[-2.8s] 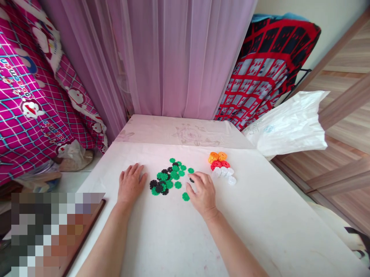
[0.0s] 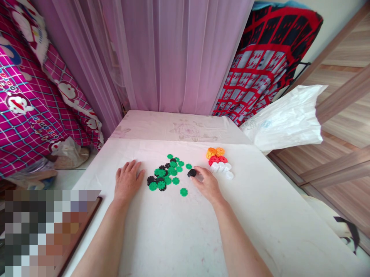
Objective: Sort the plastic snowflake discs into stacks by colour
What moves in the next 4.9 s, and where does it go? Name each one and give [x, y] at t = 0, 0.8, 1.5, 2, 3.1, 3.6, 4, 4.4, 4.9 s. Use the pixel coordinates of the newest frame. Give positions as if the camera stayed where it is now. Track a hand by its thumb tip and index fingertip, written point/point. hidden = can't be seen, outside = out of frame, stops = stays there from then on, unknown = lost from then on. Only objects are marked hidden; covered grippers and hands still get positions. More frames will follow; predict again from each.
black snowflake disc: hidden hidden [166, 180] [166, 183] [195, 171] [192, 172] stops
left hand: [142, 170]/[140, 163] [142, 170]/[140, 163] [142, 171]/[141, 164] [143, 177]/[145, 169] [155, 186]/[151, 173] [155, 186]/[151, 173] [155, 186]/[151, 173] [155, 187]/[151, 173] [153, 186]/[152, 175]
right hand: [193, 177]/[192, 169] [169, 186]/[164, 183] [168, 185]/[168, 179] [165, 186]/[165, 180] [198, 172]/[198, 170] [198, 176]/[197, 172] [200, 180]/[193, 180] [200, 181]/[193, 182] [165, 190]/[165, 184]

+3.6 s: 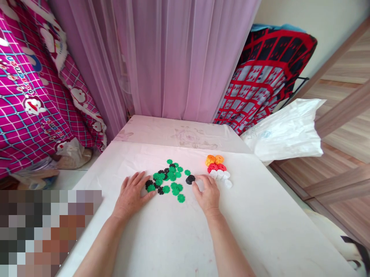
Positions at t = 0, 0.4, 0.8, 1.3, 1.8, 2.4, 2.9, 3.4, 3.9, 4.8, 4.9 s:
black snowflake disc: [161, 191] [161, 191] [161, 191] [161, 191] [163, 190] [163, 193] [190, 178] [191, 177] [190, 179] stops
green snowflake disc: [151, 189] [151, 189] [151, 189] [150, 187] [147, 184] [137, 186] hidden hidden hidden hidden hidden
left hand: [153, 191]/[150, 177] [153, 190]/[150, 177] [153, 192]/[150, 177] [151, 190]/[151, 179] [147, 188]/[150, 177] [139, 185]/[144, 177] [145, 185]/[148, 180] stops
right hand: [196, 183]/[195, 179] [198, 187]/[191, 187] [198, 188]/[191, 188] [163, 195]/[163, 189] [162, 194]/[162, 190] [164, 195]/[164, 193] [186, 179]/[188, 176] [191, 177]/[193, 177] [197, 178]/[194, 178] [191, 179]/[191, 172] [186, 180]/[182, 174]

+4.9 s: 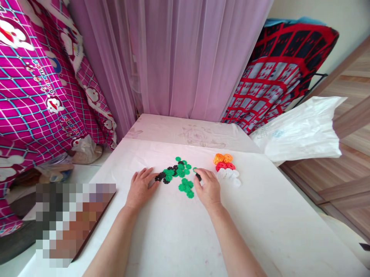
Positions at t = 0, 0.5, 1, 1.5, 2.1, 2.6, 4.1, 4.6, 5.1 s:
black snowflake disc: hidden [167, 181] [168, 181] [191, 174] [201, 174] stops
right hand: [195, 177]/[191, 171] [170, 184]/[167, 178] [168, 185]/[170, 181] [190, 176]/[191, 173] [202, 175]/[201, 172] [201, 181]/[203, 178] [181, 194]/[179, 187] [184, 187]/[184, 182] [186, 182]/[187, 180]

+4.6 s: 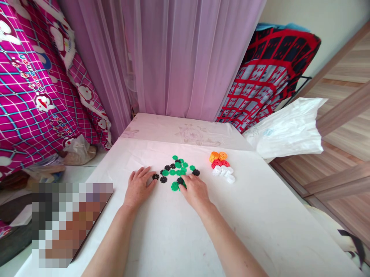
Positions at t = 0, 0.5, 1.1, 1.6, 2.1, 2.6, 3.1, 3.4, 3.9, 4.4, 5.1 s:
black snowflake disc: [180, 181] [183, 179] [197, 171] [196, 172] [196, 172] [196, 172] [196, 172] [196, 172] [196, 172] [196, 172] hidden
black snowflake disc: [164, 179] [164, 179] [164, 179] [164, 179] [164, 179] [164, 179] [164, 179] [164, 179] [164, 179] [164, 179] [198, 170]
left hand: [154, 180]/[156, 174] [154, 180]/[156, 174] [154, 179]/[156, 174] [154, 179]/[156, 174] [154, 180]/[156, 174] [154, 179]/[156, 174] [154, 180]/[156, 174] [154, 179]/[156, 174] [153, 179]/[156, 173] [145, 174]/[149, 169] [148, 175]/[151, 170]
right hand: [182, 184]/[182, 180] [184, 180]/[185, 178] [197, 173]/[197, 172] [203, 178]/[202, 174] [203, 179]/[200, 177] [204, 181]/[200, 179] [195, 187]/[190, 181] [197, 185]/[193, 181] [177, 184]/[177, 180] [163, 181]/[166, 179] [198, 172]/[198, 169]

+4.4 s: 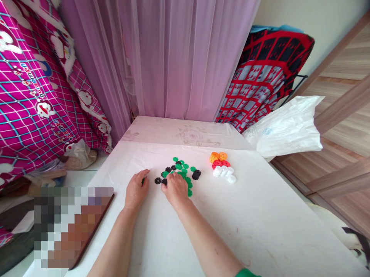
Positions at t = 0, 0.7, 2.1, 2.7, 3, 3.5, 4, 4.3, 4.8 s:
black snowflake disc: [165, 182] [199, 171] [197, 173] stops
left hand: [146, 177]/[149, 171] [148, 178]/[151, 173] [149, 179]/[152, 174] [150, 179]/[152, 174] [150, 179]/[153, 174] [154, 181]/[155, 175] [158, 184]/[156, 178] [149, 176]/[150, 172] [142, 173]/[144, 170]
right hand: [164, 184]/[167, 181] [198, 173]/[199, 171] [199, 177]/[194, 170] [195, 174]/[190, 169] [170, 180]/[165, 171] [169, 193]/[168, 182] [194, 196]/[187, 195] [188, 192]/[180, 190] [174, 177]/[169, 171]

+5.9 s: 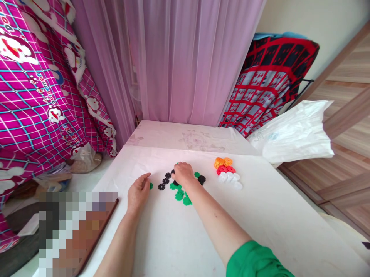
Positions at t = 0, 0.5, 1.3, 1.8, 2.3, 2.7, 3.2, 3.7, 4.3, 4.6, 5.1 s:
black snowflake disc: [173, 172] [206, 170] [202, 178] [202, 178] [202, 178] [202, 178] [202, 178] hidden hidden hidden hidden
black snowflake disc: [176, 183] [176, 183] [176, 183] [176, 183] [176, 183] [175, 184] [177, 182] [203, 177] stops
right hand: [173, 174]/[175, 172] [204, 174]/[204, 172] [214, 180]/[209, 181] [212, 181]/[206, 183] [182, 185]/[180, 182] [175, 185]/[176, 182] [178, 184]/[179, 176] [204, 180]/[205, 171] [206, 182]/[203, 178] [193, 190]/[188, 191] [172, 178]/[168, 173]

